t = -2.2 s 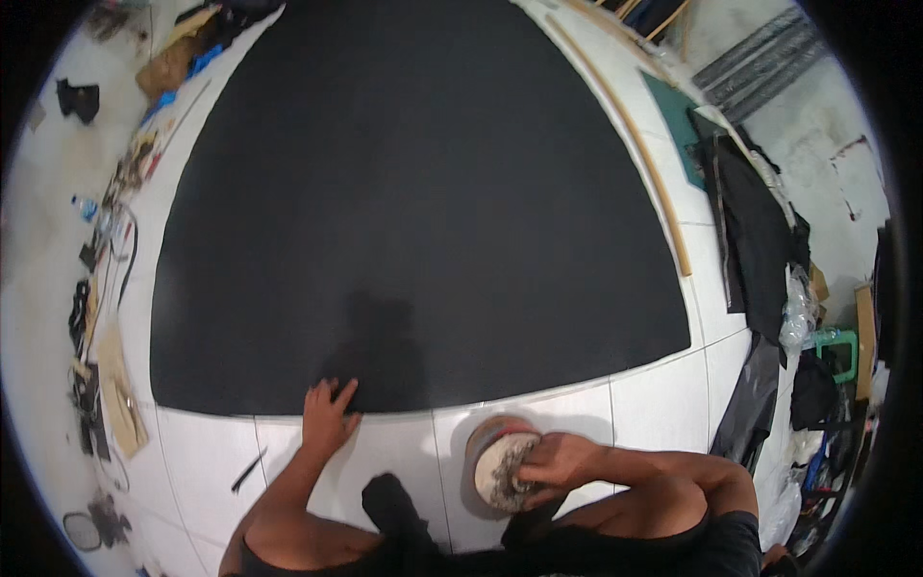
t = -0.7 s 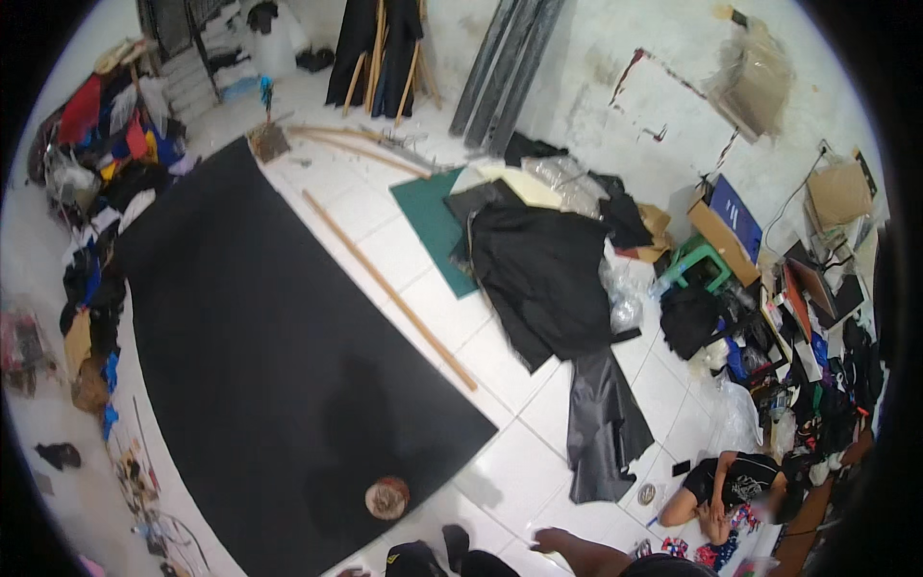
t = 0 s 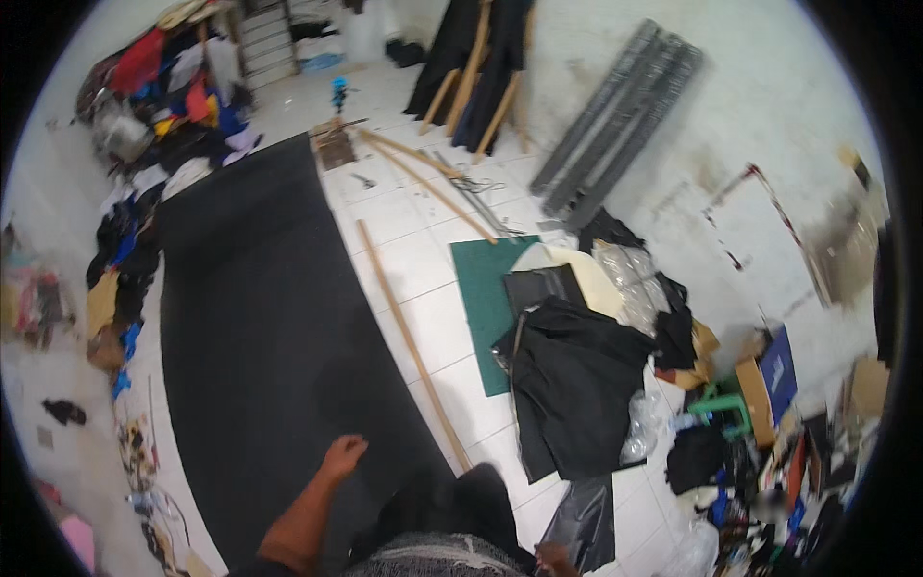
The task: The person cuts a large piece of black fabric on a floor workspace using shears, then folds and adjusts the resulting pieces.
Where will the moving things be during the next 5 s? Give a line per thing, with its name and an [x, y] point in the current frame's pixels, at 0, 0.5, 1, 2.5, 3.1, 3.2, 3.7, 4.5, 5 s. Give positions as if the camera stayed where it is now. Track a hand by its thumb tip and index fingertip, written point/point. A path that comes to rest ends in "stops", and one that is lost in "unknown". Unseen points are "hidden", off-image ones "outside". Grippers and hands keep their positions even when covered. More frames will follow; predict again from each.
large black fabric: [274, 346] [274, 346] [274, 346] [279, 213] [272, 230] [273, 231] [276, 225] [288, 229] [281, 232]
left hand: [366, 445]/[361, 441] [367, 388]/[365, 395] [363, 268]/[361, 278] [344, 244]/[331, 248] stops
right hand: [533, 548]/[533, 551] [577, 354]/[578, 361] [460, 198]/[459, 197] [314, 186]/[320, 182] [304, 186]/[307, 192] [299, 190]/[304, 194] [299, 211]/[305, 213] [311, 184]/[316, 184] [310, 191]/[308, 185]

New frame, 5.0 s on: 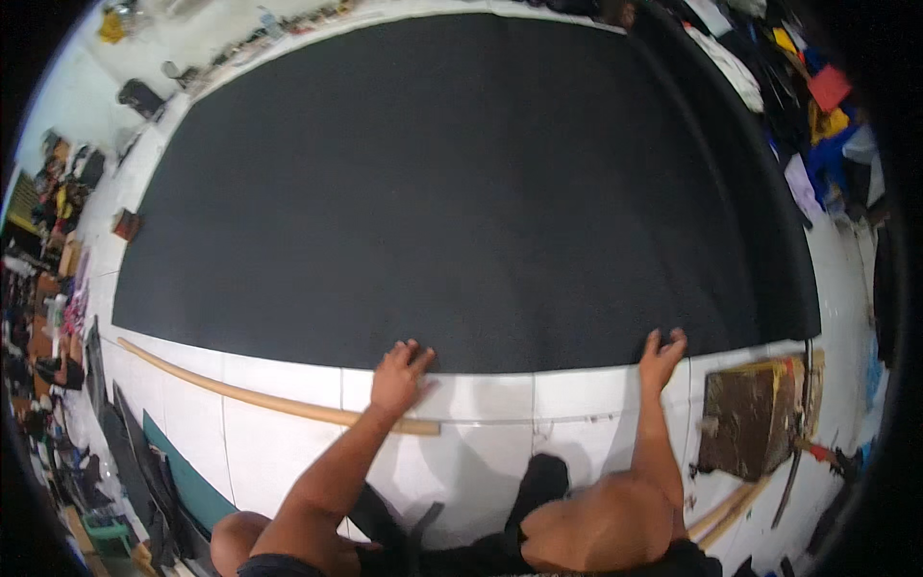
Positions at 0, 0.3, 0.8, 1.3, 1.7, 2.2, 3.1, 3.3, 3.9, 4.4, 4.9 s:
long cardboard tube: [260, 400] [252, 401] [266, 353] [281, 265] [341, 177] [521, 154] [233, 271] [232, 310] [269, 141] [353, 167] [567, 177]
large black fabric: [454, 195] [339, 194] [339, 194] [339, 194] [339, 194] [339, 194] [339, 194] [339, 194] [339, 194] [339, 194] [383, 187]
left hand: [436, 380]/[430, 352] [300, 392]/[272, 404] [332, 364]/[335, 369] unknown
right hand: [656, 333]/[677, 328] [473, 397]/[473, 372] [433, 394]/[419, 366] [449, 320]/[438, 292] [468, 272]/[471, 244] [588, 308]/[603, 285] [351, 296]/[335, 269] [341, 310]/[317, 290] [330, 163]/[333, 146] [477, 258]/[477, 229] [609, 327]/[622, 305]

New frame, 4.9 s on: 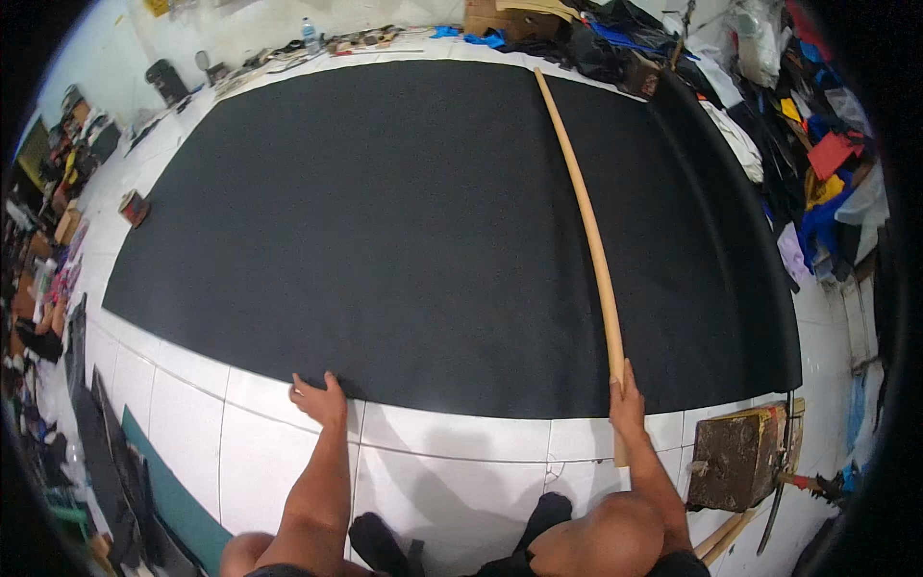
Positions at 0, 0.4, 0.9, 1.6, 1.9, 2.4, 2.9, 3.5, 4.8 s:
long cardboard tube: [596, 245] [409, 281] [308, 446] [324, 458] stops
black-handled shears: hidden hidden [639, 508] [639, 508] [639, 508] [564, 473] [560, 461] [555, 452] [565, 350]
large black fabric: [440, 231] [439, 250] [519, 253] [519, 253] [519, 253] [533, 287] [539, 292] [538, 283] [521, 258]
left hand: [328, 373]/[294, 377] [340, 380]/[310, 376] [321, 437]/[303, 445] [522, 420]/[526, 398] [524, 423]/[528, 402] [531, 419]/[535, 407] [531, 420]/[536, 406] [533, 420]/[534, 417] [524, 437]/[535, 416]
right hand: [616, 381]/[628, 363] [539, 419]/[540, 387] [484, 491]/[481, 469] [555, 538]/[563, 540] [555, 538]/[561, 541] [550, 508]/[547, 515] [534, 486]/[532, 501] [526, 480]/[525, 495] [536, 366]/[542, 390]

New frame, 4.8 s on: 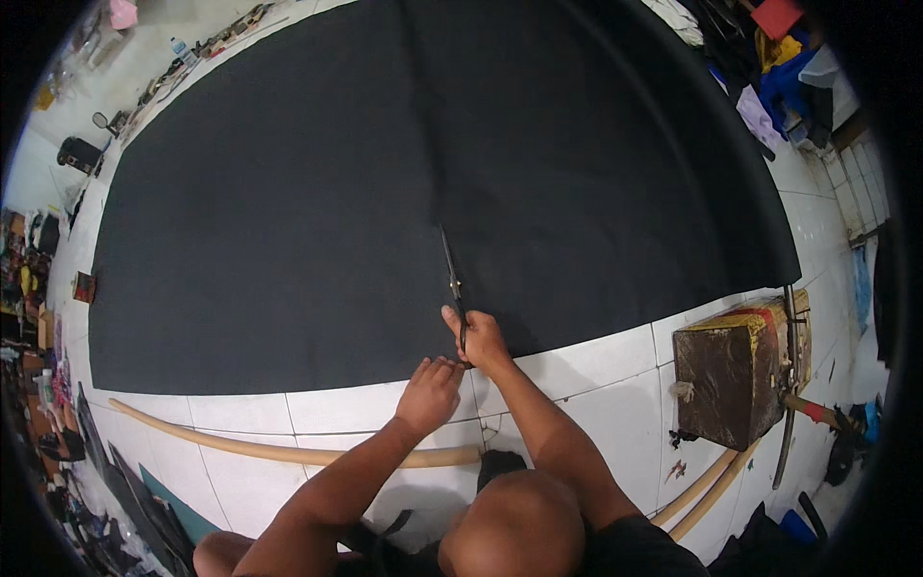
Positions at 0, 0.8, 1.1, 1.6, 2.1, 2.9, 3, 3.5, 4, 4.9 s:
black-handled shears: [457, 288] [423, 173] [425, 142] [410, 124] [400, 74] [393, 35] [391, 32] [394, 7] outside outside
large black fabric: [397, 195] [384, 188] [387, 184] [389, 180] [391, 157] [397, 146] [397, 155] [399, 143] [399, 148] [393, 174]
left hand: [455, 392]/[460, 366] [452, 406]/[455, 379] [456, 395]/[453, 372] [412, 217]/[386, 192] [417, 233]/[391, 207] [378, 78]/[362, 68] [379, 73]/[361, 64] [390, 81]/[372, 71] [391, 90]/[372, 80] [391, 94]/[372, 86]
right hand: [443, 310]/[461, 335] [413, 199]/[428, 224] [411, 160]/[425, 183] [404, 152]/[419, 178] [397, 106]/[409, 128] [390, 64]/[400, 80] [389, 64]/[399, 79] [394, 36]/[403, 48] [391, 13]/[399, 27] [413, 24]/[417, 34]

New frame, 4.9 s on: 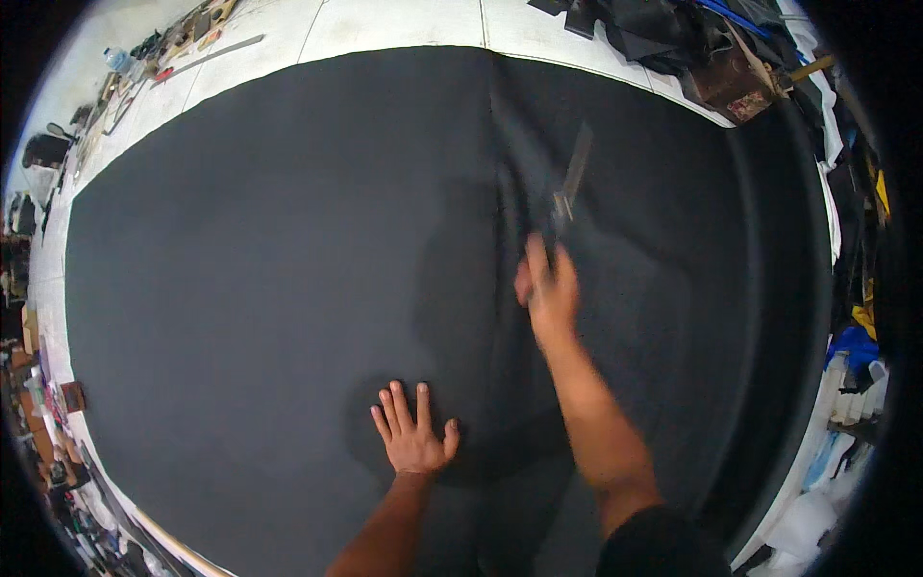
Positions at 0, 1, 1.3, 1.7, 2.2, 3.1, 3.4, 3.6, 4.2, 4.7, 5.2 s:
black-handled shears: [562, 206] [562, 576] outside outside outside stops
large black fabric: [433, 317] [433, 317] [433, 317] [433, 317] [458, 539] [709, 564] [758, 576] hidden hidden hidden hidden
left hand: [450, 421]/[421, 386] outside/[395, 574] outside outside outside outside outside unknown
right hand: [533, 239]/[531, 263] [540, 552]/[565, 543] outside outside outside outside unknown

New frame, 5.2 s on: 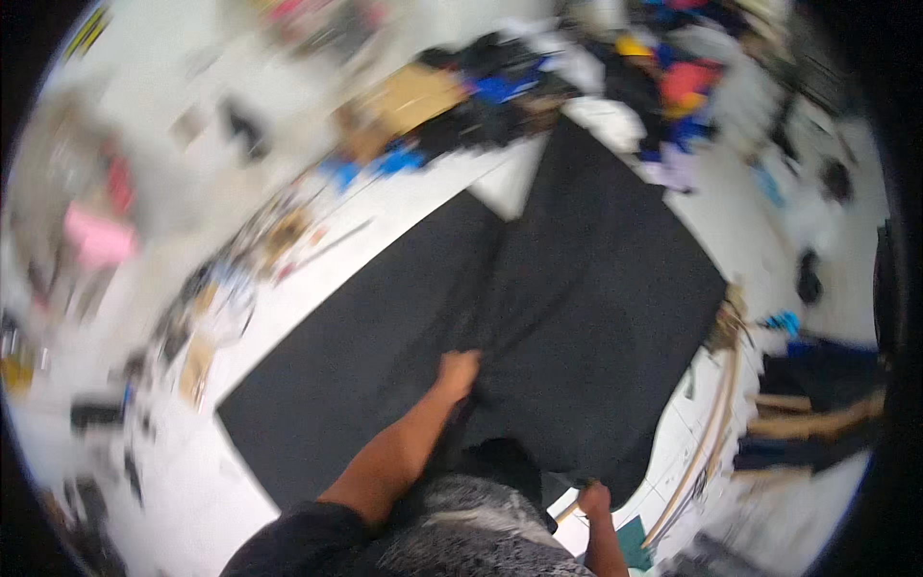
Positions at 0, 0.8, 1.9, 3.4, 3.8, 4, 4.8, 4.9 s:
large black fabric: [584, 317] [456, 447] [335, 553] [369, 502] [369, 502] [359, 503] [396, 469] [401, 470]
left hand: [469, 365]/[467, 362] [332, 459]/[332, 456] [208, 513]/[210, 506] [278, 491]/[287, 487] [273, 468]/[272, 466] [273, 472]/[273, 471] [281, 473]/[283, 477] [281, 473]/[282, 476]
right hand: [575, 490]/[579, 483] [472, 567]/[479, 564] outside outside outside outside [305, 558]/[312, 559] [299, 561]/[306, 562]

